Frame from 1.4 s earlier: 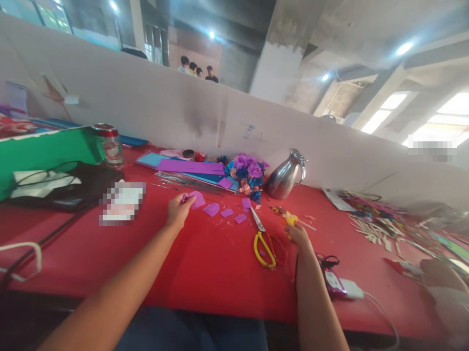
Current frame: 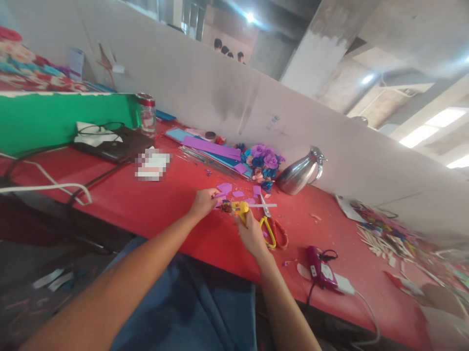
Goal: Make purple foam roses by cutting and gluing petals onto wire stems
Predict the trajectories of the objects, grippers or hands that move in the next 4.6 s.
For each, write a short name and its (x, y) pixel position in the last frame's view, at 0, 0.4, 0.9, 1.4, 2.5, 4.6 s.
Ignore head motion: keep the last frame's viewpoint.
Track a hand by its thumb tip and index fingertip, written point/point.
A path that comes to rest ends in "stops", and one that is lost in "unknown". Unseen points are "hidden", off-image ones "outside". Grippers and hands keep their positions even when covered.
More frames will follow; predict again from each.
yellow hot glue gun: (239, 209) (240, 208) (244, 207) (247, 207) (240, 207) (292, 211)
wire stem with purple foam bud: (218, 196) (218, 195) (218, 195) (219, 194) (219, 196) (225, 171)
purple foam petal: (218, 204) (218, 204) (218, 204) (218, 204) (218, 204) (238, 187)
left hand: (221, 199)/(221, 200) (220, 200)/(220, 200) (220, 199)/(220, 200) (220, 199)/(220, 201) (220, 200)/(219, 203) (231, 180)/(228, 176)
right hand: (236, 216)/(238, 213) (237, 216)/(240, 212) (241, 216)/(245, 211) (244, 215)/(249, 209) (236, 215)/(244, 209) (241, 184)/(243, 194)

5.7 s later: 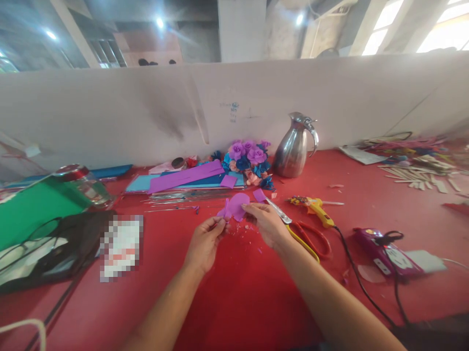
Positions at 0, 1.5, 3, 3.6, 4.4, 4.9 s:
purple foam petal: (238, 206) (233, 210) (235, 215) (235, 214) (231, 209) (231, 209)
left hand: (228, 221)/(226, 220) (232, 223)/(229, 223) (233, 228)/(231, 229) (234, 228)/(232, 228) (231, 224)/(230, 224) (230, 223)/(230, 223)
right hand: (242, 205)/(245, 215) (235, 212)/(237, 222) (233, 218)/(233, 222) (236, 215)/(237, 223) stops

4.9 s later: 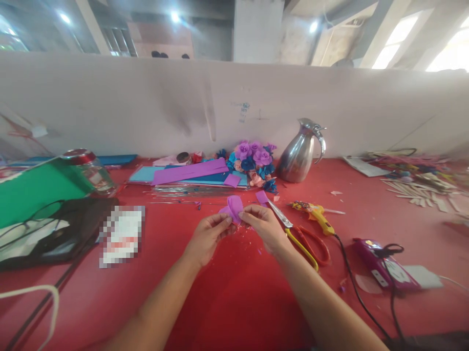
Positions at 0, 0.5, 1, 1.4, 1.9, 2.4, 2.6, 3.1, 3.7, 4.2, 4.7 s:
wire stem with purple foam bud: (232, 209) (230, 207) (230, 207) (226, 205) (224, 206) (223, 209) stops
purple foam petal: (235, 207) (233, 205) (231, 205) (225, 202) (222, 205) (221, 207) (220, 208) (221, 208) (222, 209) stops
left hand: (235, 220)/(234, 221) (233, 218)/(235, 219) (231, 218)/(231, 214) (226, 217)/(225, 213) (227, 219)/(226, 218) (227, 220)/(224, 222) (227, 220)/(224, 223) (226, 222)/(224, 220) (228, 222)/(225, 221) (230, 222)/(229, 221) (232, 224)/(221, 227)
right hand: (240, 214)/(241, 220) (240, 213)/(239, 219) (242, 212)/(239, 217) (228, 221)/(226, 221) (228, 224)/(224, 224) (227, 225)/(224, 225) (227, 225)/(224, 226) (226, 225)/(223, 227) (225, 226)/(223, 225) (227, 227)/(225, 230) (228, 232)/(222, 232)

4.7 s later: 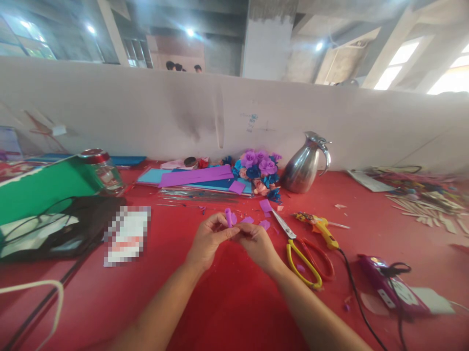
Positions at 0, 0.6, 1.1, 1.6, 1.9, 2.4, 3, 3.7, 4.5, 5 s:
wire stem with purple foam bud: (229, 217) (233, 214) (233, 215) (231, 214) (234, 218) (239, 230) (237, 216) (239, 218) (215, 204) (203, 213)
left hand: (238, 230)/(228, 232) (238, 229)/(237, 222) (235, 228)/(235, 228) (235, 226)/(237, 225) (234, 225)/(234, 224) (234, 227)/(238, 227) (239, 228)/(239, 227) (239, 228)/(239, 223) (220, 216)/(216, 217) (223, 222)/(219, 223)
right hand: (233, 238)/(227, 237) (232, 231)/(232, 234) (232, 230)/(231, 234) (232, 230)/(230, 233) (241, 225)/(239, 219) (236, 231)/(230, 227) (239, 227)/(234, 225) (241, 227)/(235, 225) (238, 231)/(232, 225) (237, 232)/(233, 233)

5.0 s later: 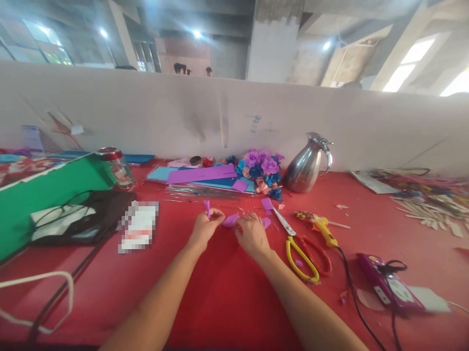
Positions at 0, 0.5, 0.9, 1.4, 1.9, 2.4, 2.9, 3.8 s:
yellow hot glue gun: (320, 223) (320, 223) (320, 223) (320, 223) (318, 222) (316, 221) (273, 250) (258, 248)
wire stem with purple foam bud: (207, 208) (208, 209) (208, 208) (205, 206) (215, 210) (224, 216) (227, 215) (229, 218)
purple foam petal: (232, 220) (235, 215) (241, 213) (226, 224) (234, 239) (231, 242) stops
left hand: (226, 217)/(222, 218) (232, 218)/(230, 221) (226, 217)/(224, 219) (229, 212)/(230, 214) (236, 230)/(232, 227) (236, 232)/(232, 231) (235, 232)/(230, 232) (230, 240)/(229, 234)
right hand: (239, 227)/(235, 228) (240, 224)/(235, 225) (247, 215)/(246, 217) (237, 230)/(229, 229) unknown

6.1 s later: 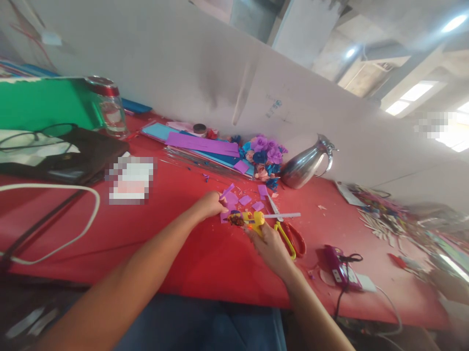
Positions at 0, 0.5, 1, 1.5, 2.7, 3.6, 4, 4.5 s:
yellow hot glue gun: (254, 220) (257, 220) (253, 223) (265, 221) (308, 214) stops
wire stem with purple foam bud: (227, 192) (227, 192) (227, 192) (227, 192) (226, 191) (229, 185) (241, 182) (245, 189)
purple foam petal: (226, 215) (226, 215) (226, 215) (226, 215) (226, 215) (241, 208) (256, 192) (255, 193)
left hand: (225, 213)/(226, 209) (225, 213)/(226, 209) (225, 213)/(225, 209) (224, 212)/(226, 209) (227, 208)/(227, 206) (239, 199)/(234, 194) (240, 190)/(237, 193) (244, 195)/(239, 196)
right hand: (247, 229)/(250, 234) (248, 229)/(251, 233) (248, 232)/(251, 236) (257, 229)/(258, 230) (301, 212)/(304, 224) (247, 201)/(241, 203) (265, 189)/(258, 191) (264, 188)/(257, 190)

